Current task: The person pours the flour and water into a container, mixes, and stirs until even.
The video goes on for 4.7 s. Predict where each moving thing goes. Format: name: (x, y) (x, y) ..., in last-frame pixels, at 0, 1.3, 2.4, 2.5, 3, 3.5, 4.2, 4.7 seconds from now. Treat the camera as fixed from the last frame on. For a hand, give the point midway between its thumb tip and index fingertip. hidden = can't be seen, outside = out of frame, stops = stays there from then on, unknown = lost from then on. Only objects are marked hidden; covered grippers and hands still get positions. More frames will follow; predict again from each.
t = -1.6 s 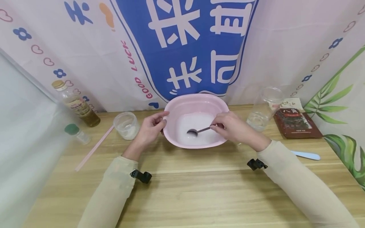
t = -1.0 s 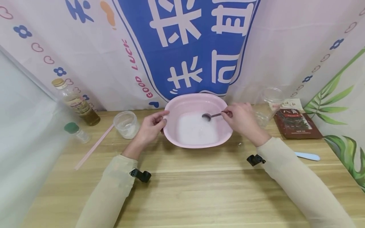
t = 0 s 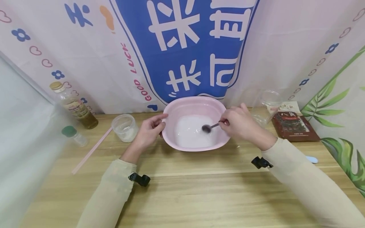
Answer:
dark brown spoon: (213, 126) (211, 124) (213, 127) (213, 123) (208, 120) (200, 137) (212, 123) (198, 136)
right hand: (215, 125) (216, 123) (215, 122) (214, 120) (205, 120) (202, 129) (208, 123) (199, 131)

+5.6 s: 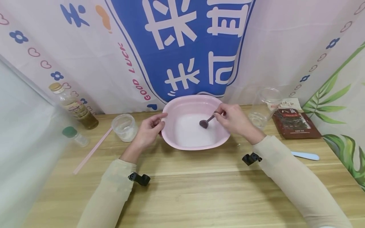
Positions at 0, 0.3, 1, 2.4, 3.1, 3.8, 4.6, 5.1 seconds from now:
dark brown spoon: (209, 120) (209, 118) (204, 121) (187, 121) (213, 112) (196, 129) (216, 119) (202, 133)
right hand: (210, 116) (211, 115) (206, 118) (189, 116) (214, 108) (199, 122) (216, 114) (206, 126)

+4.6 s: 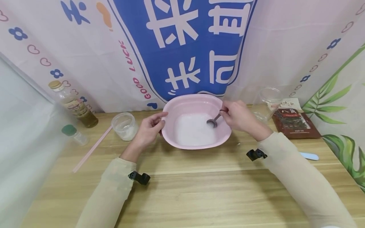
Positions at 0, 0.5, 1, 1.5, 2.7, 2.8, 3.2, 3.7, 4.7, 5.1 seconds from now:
dark brown spoon: (216, 118) (202, 132) (217, 117) (209, 129) (216, 131) (212, 134) (202, 127) (198, 121) (206, 123) (212, 116)
right hand: (217, 114) (206, 125) (218, 113) (211, 123) (217, 123) (214, 125) (204, 123) (203, 116) (209, 117) (214, 113)

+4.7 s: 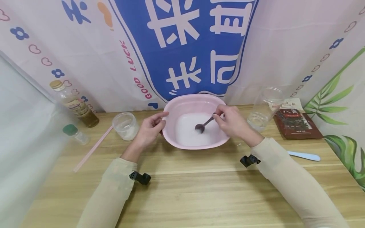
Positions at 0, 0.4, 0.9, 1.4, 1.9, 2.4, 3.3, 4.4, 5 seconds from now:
dark brown spoon: (206, 123) (213, 116) (198, 129) (195, 122) (207, 113) (188, 127) (208, 118) (216, 115) (208, 138)
right hand: (210, 118) (215, 113) (200, 123) (198, 118) (208, 110) (191, 124) (210, 116) (217, 114) (212, 132)

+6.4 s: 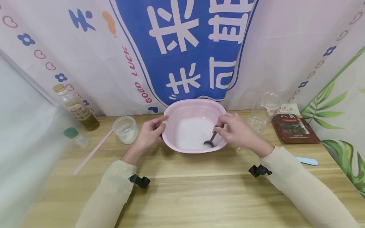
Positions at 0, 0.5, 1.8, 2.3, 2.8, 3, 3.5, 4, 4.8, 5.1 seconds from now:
dark brown spoon: (212, 139) (196, 130) (200, 142) (209, 127) (196, 129) (193, 137) (207, 123) (197, 121) (208, 121) (212, 118)
right hand: (211, 131) (198, 129) (201, 136) (212, 127) (195, 128) (192, 132) (207, 119) (197, 121) (209, 116) (212, 115)

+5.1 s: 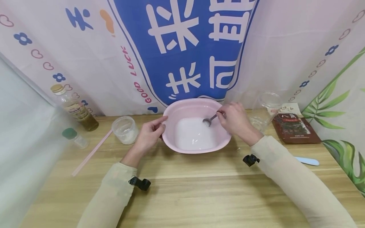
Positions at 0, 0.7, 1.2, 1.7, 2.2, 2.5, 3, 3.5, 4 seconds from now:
dark brown spoon: (212, 118) (206, 119) (201, 121) (190, 131) (209, 117) (208, 130) (194, 127) (211, 116) (190, 125)
right hand: (212, 115) (208, 115) (202, 119) (191, 125) (209, 114) (209, 124) (196, 122) (212, 114) (193, 125)

